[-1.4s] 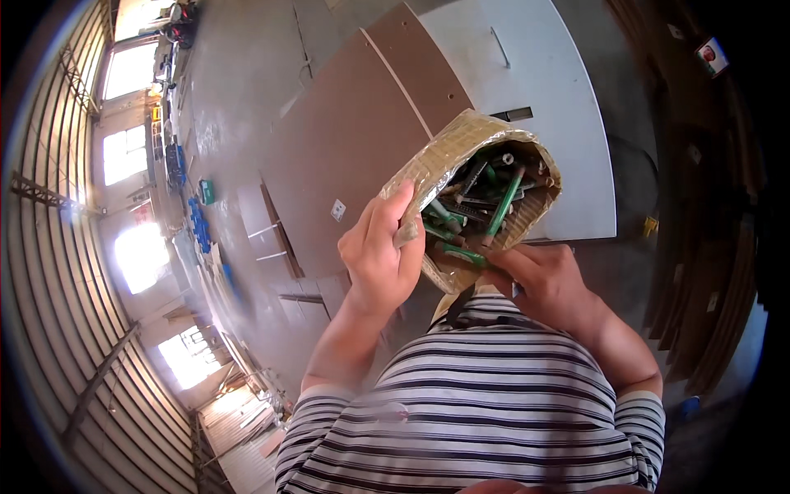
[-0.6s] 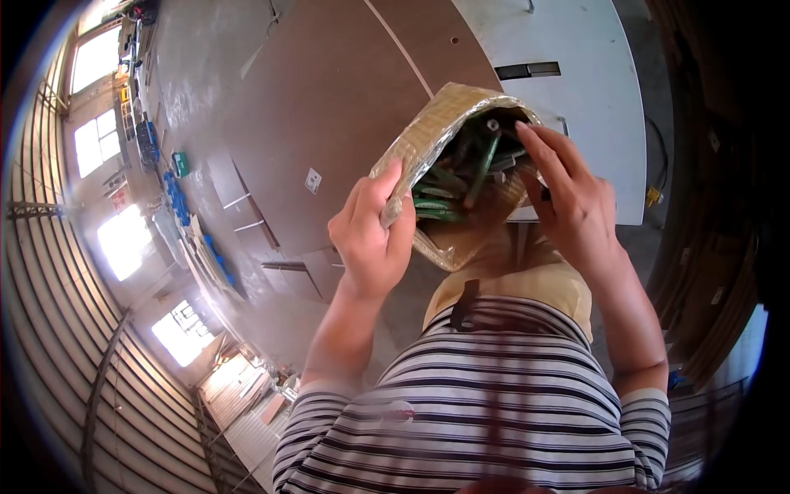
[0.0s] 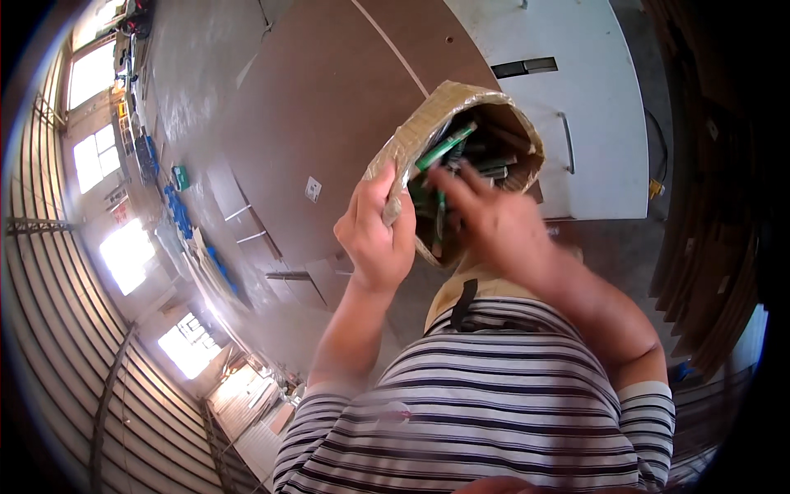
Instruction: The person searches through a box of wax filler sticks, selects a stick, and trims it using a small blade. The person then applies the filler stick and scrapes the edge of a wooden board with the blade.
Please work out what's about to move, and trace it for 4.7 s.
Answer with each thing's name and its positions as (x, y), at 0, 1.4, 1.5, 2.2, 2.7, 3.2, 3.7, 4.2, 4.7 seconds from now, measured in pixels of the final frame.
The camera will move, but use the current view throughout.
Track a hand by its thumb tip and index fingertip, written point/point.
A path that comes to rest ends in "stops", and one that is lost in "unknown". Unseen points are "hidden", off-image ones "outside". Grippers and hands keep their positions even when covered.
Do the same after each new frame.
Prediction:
taped cardboard box of wax sticks: (457, 167) (451, 167) (444, 166) (431, 169) (434, 164) (412, 157) (447, 168) (460, 182) (464, 193)
light gray wax stick: (391, 211) (387, 188) (377, 190) (330, 205) (341, 203) (328, 208) (313, 215) (311, 244) (326, 262)
gray-brown wax stick: hidden hidden hidden (472, 191) (546, 189) (545, 201) (569, 195) (577, 196) (578, 192)
small thin metal blade: hidden (556, 149) (557, 156) (561, 206) (561, 244) (555, 234) (571, 245) (581, 247) (584, 246)
left hand: (398, 188)/(390, 161) (396, 177)/(391, 156) (387, 179)/(382, 159) (348, 187)/(338, 167) (354, 185)/(342, 163) (338, 177)/(328, 155) (339, 190)/(325, 162) (340, 211)/(321, 179) (347, 223)/(326, 188)
right hand: (461, 223)/(441, 169) (476, 154)/(461, 145) (476, 159)/(461, 143) (492, 197)/(492, 175) (578, 180)/(568, 164) (547, 176)/(537, 170) (588, 168)/(563, 166) (599, 167)/(572, 168) (598, 162)/(573, 165)

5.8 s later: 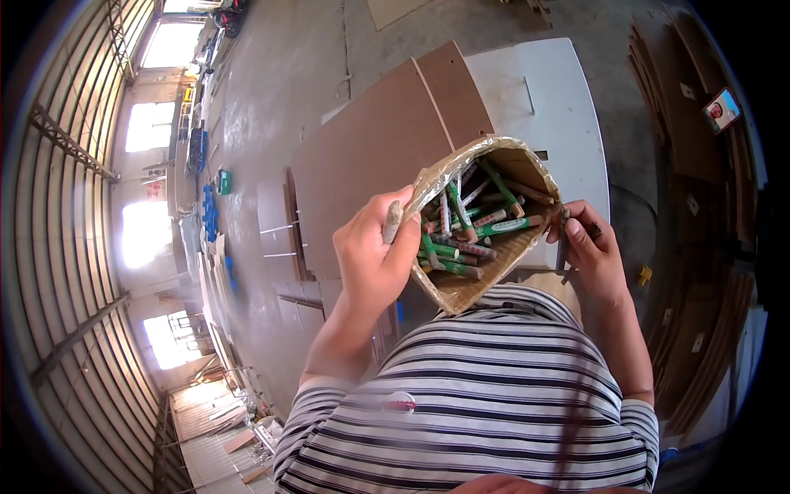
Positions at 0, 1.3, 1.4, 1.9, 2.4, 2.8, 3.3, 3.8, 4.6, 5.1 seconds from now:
taped cardboard box of wax sticks: (479, 220) (489, 217) (492, 218) (492, 215) (492, 219) (488, 218) (464, 233) (458, 250) (468, 246) (454, 239)
light gray wax stick: (393, 221) (413, 242) (412, 243) (406, 244) (395, 245) (395, 245) (379, 243) (402, 250) (387, 241) (354, 239)
dark brown wax stick: hidden hidden hidden hidden hidden hidden hidden hidden (568, 249) (545, 247)
small thin metal blade: (568, 275) (579, 220) (578, 225) (570, 254) (571, 254) (574, 253) (577, 251) (580, 250) (599, 279) (548, 303)
left hand: (411, 213)/(407, 190) (427, 223)/(429, 195) (425, 224)/(428, 198) (419, 220)/(425, 194) (417, 225)/(415, 199) (410, 225)/(414, 203) (400, 229)/(394, 206) (414, 235)/(420, 214) (406, 235)/(407, 211) (388, 230)/(385, 206)
right hand: (571, 218)/(556, 218) (484, 226)/(482, 204) (476, 269)/(451, 226) (484, 293)/(448, 251) (483, 292)/(462, 261) (453, 309)/(415, 295) (584, 384)/(573, 341) (504, 239)/(488, 214) (566, 255)/(566, 238) (551, 255)/(546, 242)

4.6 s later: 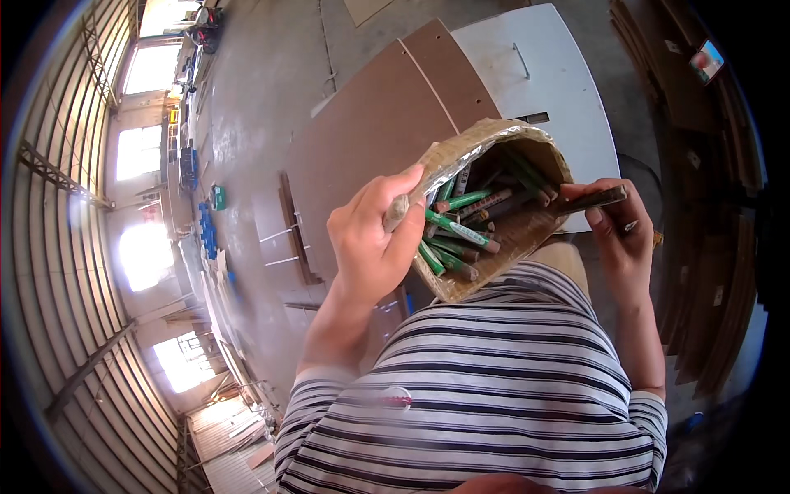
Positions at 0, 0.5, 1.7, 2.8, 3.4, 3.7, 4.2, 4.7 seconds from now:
taped cardboard box of wax sticks: (486, 207) (480, 203) (397, 140) (421, 144) (443, 158) (485, 166) (524, 173) (529, 168)
light gray wax stick: (395, 212) (358, 215) (380, 141) (378, 136) (386, 168) (424, 186) (402, 184) (383, 185)
dark brown wax stick: (592, 200) (566, 203) (564, 209) (546, 209) (496, 176) hidden hidden hidden
small thin metal blade: (630, 227) (578, 263) (575, 268) (558, 263) (570, 215) (574, 189) (563, 231) (566, 235)
left hand: (415, 203)/(413, 175) (394, 201)/(388, 175) (387, 145)/(386, 141) (383, 145)/(381, 129) (389, 174)/(395, 129) (422, 185)/(440, 136) (436, 183)/(437, 132) (428, 176)/(419, 126)
right hand: (591, 207)/(588, 188) (574, 210)/(566, 197) (563, 212)/(566, 210) (550, 206)/(547, 206) (505, 205)/(504, 173) (501, 163)/(505, 155) (478, 213)/(476, 184) (466, 239)/(470, 173)

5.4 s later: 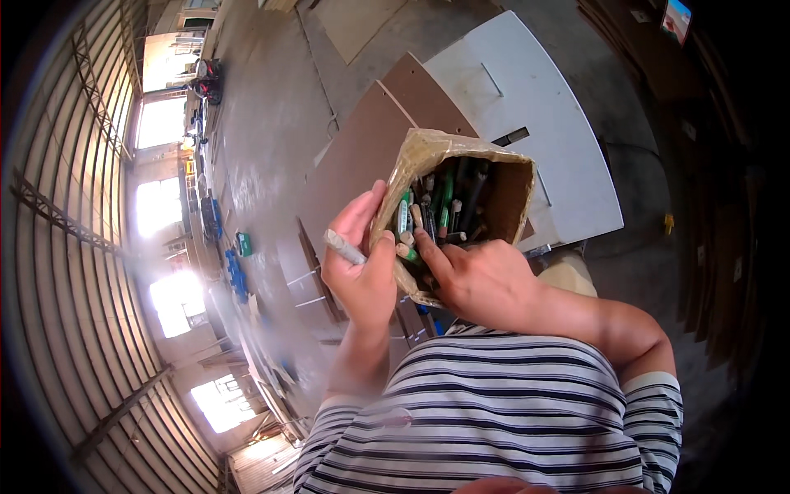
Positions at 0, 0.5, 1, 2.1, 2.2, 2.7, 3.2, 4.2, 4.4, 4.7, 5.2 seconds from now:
taped cardboard box of wax sticks: (454, 212) (438, 209) (390, 188) (379, 193) stops
light gray wax stick: (344, 247) (336, 242) (353, 190) (432, 226) (437, 226) (443, 226) (453, 235) (437, 281) (435, 277) (489, 267) (485, 271)
black-wrapped wax stick: hidden (413, 213) (423, 225) (448, 234) (448, 230) (454, 228) (464, 236) (532, 244) (557, 251) (507, 257) (498, 268)
small thin metal blade: (538, 252) (528, 243) (526, 235) hidden hidden hidden hidden hidden hidden hidden hidden
left hand: (385, 234)/(363, 195) (373, 232)/(349, 199) (362, 197)/(349, 182) (431, 235)/(439, 204) (433, 236)/(445, 208) (442, 236)/(452, 207) (455, 246)/(459, 213) (438, 284)/(432, 279) (441, 286)/(441, 277) (482, 279)/(491, 271) (484, 281)/(489, 268)
right hand: (447, 283)/(427, 232) (445, 274)/(420, 243) (465, 264)/(418, 246) (454, 231)/(448, 248) (454, 230)/(448, 244) (456, 232)/(447, 238) (464, 240)/(460, 247) (535, 251)/(528, 251) (562, 248)/(554, 254) (513, 253)/(500, 257) (504, 272)/(498, 270)

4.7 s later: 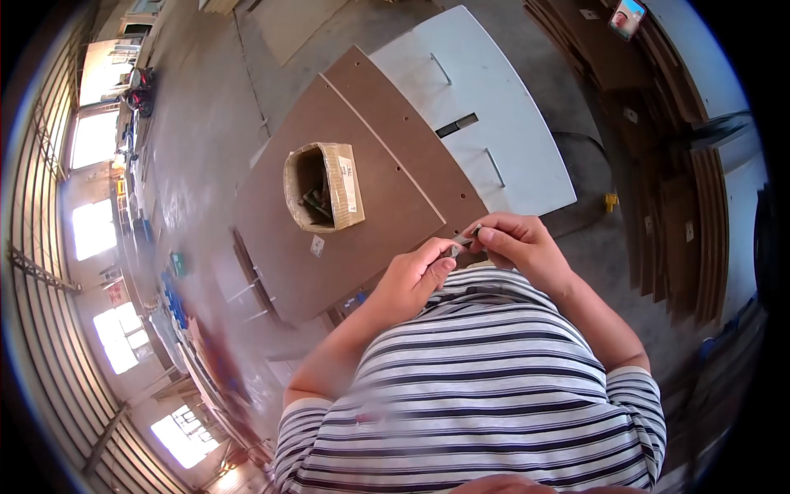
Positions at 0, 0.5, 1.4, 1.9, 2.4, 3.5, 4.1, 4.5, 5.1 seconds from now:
light gray wax stick: (457, 247) (452, 252) (467, 247) (390, 180) stops
black-wrapped wax stick: (476, 233) (467, 247) (481, 241) (509, 222) (497, 212) (492, 199) stops
left hand: (452, 260)/(457, 252) (455, 262)/(455, 249) (466, 253)/(463, 262) (393, 181)/(385, 169) (390, 183)/(388, 173) stops
right hand: (482, 229)/(468, 236) (475, 249)/(467, 249) (486, 239)/(482, 258) (509, 224)/(506, 222) (502, 215)/(500, 211) (497, 204)/(495, 201) stops

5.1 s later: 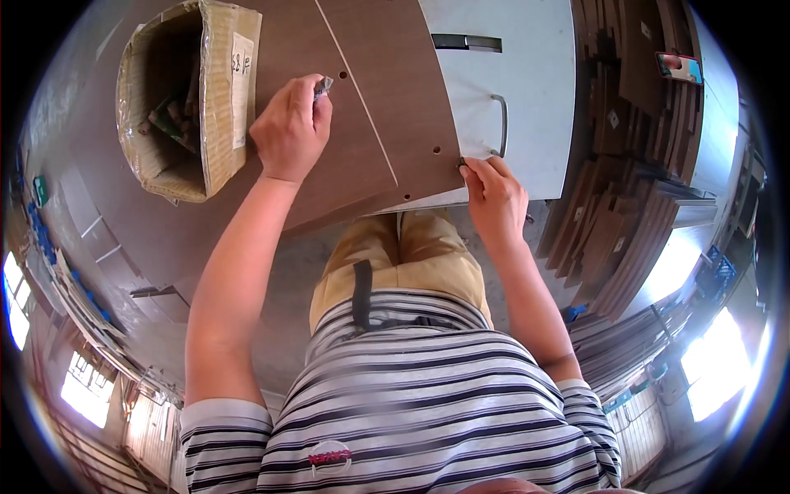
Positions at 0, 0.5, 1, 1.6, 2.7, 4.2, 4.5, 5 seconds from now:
black-wrapped wax stick: (462, 162) (464, 179) (463, 181) (463, 184) hidden hidden hidden hidden
small thin metal blade: (530, 219) hidden hidden hidden (498, 188) (484, 168) (483, 181) (480, 178)
right hand: (468, 171)/(468, 166) (468, 185)/(470, 178) (468, 188)/(468, 181) (470, 190)/(470, 184) (477, 186)/(477, 184) (464, 165)/(469, 167) (464, 180)/(470, 182) (463, 175)/(469, 181)

